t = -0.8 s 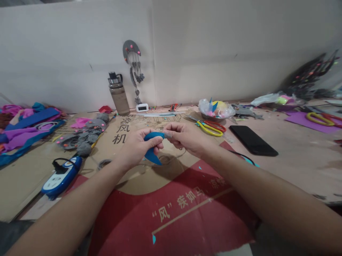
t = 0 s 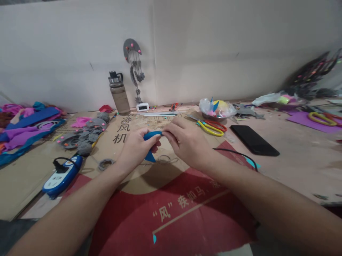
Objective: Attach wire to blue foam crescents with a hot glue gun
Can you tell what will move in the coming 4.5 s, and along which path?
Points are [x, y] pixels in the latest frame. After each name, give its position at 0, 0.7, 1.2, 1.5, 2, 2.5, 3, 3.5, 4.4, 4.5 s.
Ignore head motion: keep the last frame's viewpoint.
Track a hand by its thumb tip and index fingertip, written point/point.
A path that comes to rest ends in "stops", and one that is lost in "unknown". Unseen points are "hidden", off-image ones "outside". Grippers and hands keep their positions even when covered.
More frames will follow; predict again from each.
thin gray wire: [165, 157] [166, 159] [162, 157] [163, 157] [178, 156] [164, 156] [165, 158] [166, 157] [172, 157] [172, 156]
left hand: [162, 135]/[159, 142] [161, 133]/[159, 136] [158, 132]/[155, 138] [163, 135]/[160, 143] [164, 136]/[161, 139] [159, 133]/[158, 134] [160, 133]/[157, 136] [162, 137]/[159, 142] [164, 137]/[162, 138] [162, 134]/[159, 136]
right hand: [166, 133]/[163, 135] [161, 136]/[159, 143] [161, 142]/[158, 144] [167, 131]/[165, 134] [163, 128]/[166, 134] [160, 136]/[159, 142] [162, 137]/[159, 142] [165, 137]/[163, 139] [162, 131]/[166, 137] [159, 136]/[162, 142]

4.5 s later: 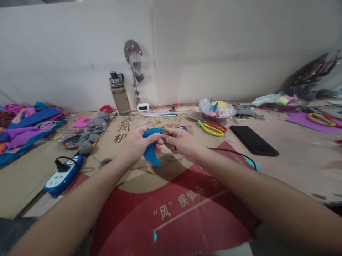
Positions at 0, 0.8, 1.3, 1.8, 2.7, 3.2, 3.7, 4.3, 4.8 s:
thin gray wire: [172, 156] [168, 158] [173, 148] [171, 157] [171, 156] [176, 153] [164, 152] [172, 158] [179, 152]
left hand: [162, 134]/[160, 136] [160, 135]/[157, 141] [167, 140]/[163, 141] [161, 133]/[158, 134] [161, 136]/[159, 141] [167, 141]/[163, 144] [160, 132]/[157, 136] [163, 137]/[161, 143] [164, 140]/[161, 141]
right hand: [160, 136]/[162, 142] [164, 140]/[161, 141] [165, 129]/[165, 133] [159, 135]/[164, 139] [166, 132]/[164, 133] [166, 129]/[166, 132] [159, 138]/[160, 143] [167, 132]/[163, 135] [164, 129]/[167, 133]

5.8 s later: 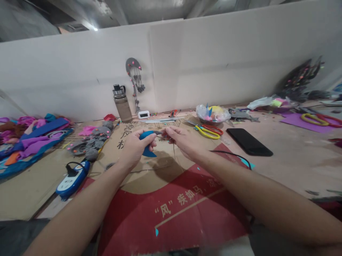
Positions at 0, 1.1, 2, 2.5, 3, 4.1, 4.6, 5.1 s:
blue foam crescent: [146, 144] [151, 149] [151, 154] [146, 151] [144, 152] [143, 144] [148, 144] [155, 126]
thin gray wire: [173, 147] [163, 150] [163, 151] [157, 151] [157, 152] [165, 153] [167, 156] [157, 150]
left hand: [157, 134]/[154, 137] [162, 139]/[160, 142] [163, 144]/[161, 146] [157, 139]/[154, 140] [154, 143]/[155, 143] [150, 131]/[150, 133] [153, 132]/[154, 131] [143, 123]/[149, 138]
right hand: [165, 129]/[162, 134] [162, 135]/[164, 140] [164, 129]/[168, 144] [161, 121]/[164, 139] [149, 133]/[156, 143] [152, 134]/[152, 136] [155, 131]/[157, 129] [162, 129]/[159, 128]

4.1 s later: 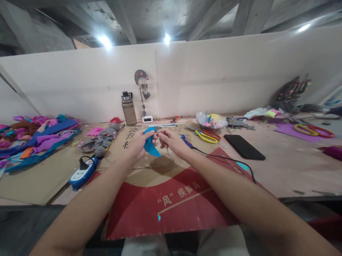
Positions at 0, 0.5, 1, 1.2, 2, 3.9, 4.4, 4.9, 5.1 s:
blue foam crescent: [149, 143] [153, 143] [161, 127] [161, 131] [136, 118] [140, 125] [136, 126] stops
blue hot glue gun: [185, 139] [185, 139] [185, 139] [185, 139] [185, 139] [178, 139] [173, 127] [169, 141] [169, 142]
thin gray wire: [168, 151] [170, 154] [162, 148] [159, 155] [150, 150] [153, 157] stops
left hand: [156, 131]/[155, 133] [159, 132]/[159, 131] [150, 124]/[154, 138] [155, 129]/[158, 136] [148, 127]/[145, 126] [150, 132]/[147, 133] [148, 132]/[144, 133] [145, 131]/[141, 132] [146, 131]/[141, 131]
right hand: [158, 133]/[157, 136] [161, 131]/[162, 130] [166, 130]/[164, 129] [163, 136]/[160, 136] [156, 144]/[153, 145] [179, 143]/[181, 143] [172, 136]/[172, 131] [174, 145]/[170, 138] [175, 146]/[170, 139]

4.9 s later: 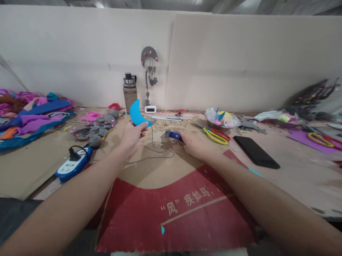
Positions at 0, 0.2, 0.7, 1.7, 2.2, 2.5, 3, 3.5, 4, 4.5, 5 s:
blue hot glue gun: [175, 136] [174, 138] [172, 143] [182, 125] [183, 133] [184, 137] stops
right hand: [179, 141]/[175, 133] [180, 142]/[175, 134] [181, 145]/[174, 141] [179, 136]/[178, 133] unknown

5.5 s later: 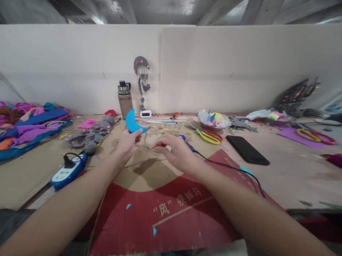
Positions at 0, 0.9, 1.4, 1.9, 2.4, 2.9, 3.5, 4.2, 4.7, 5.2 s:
blue hot glue gun: [185, 142] [174, 136] [167, 132] stops

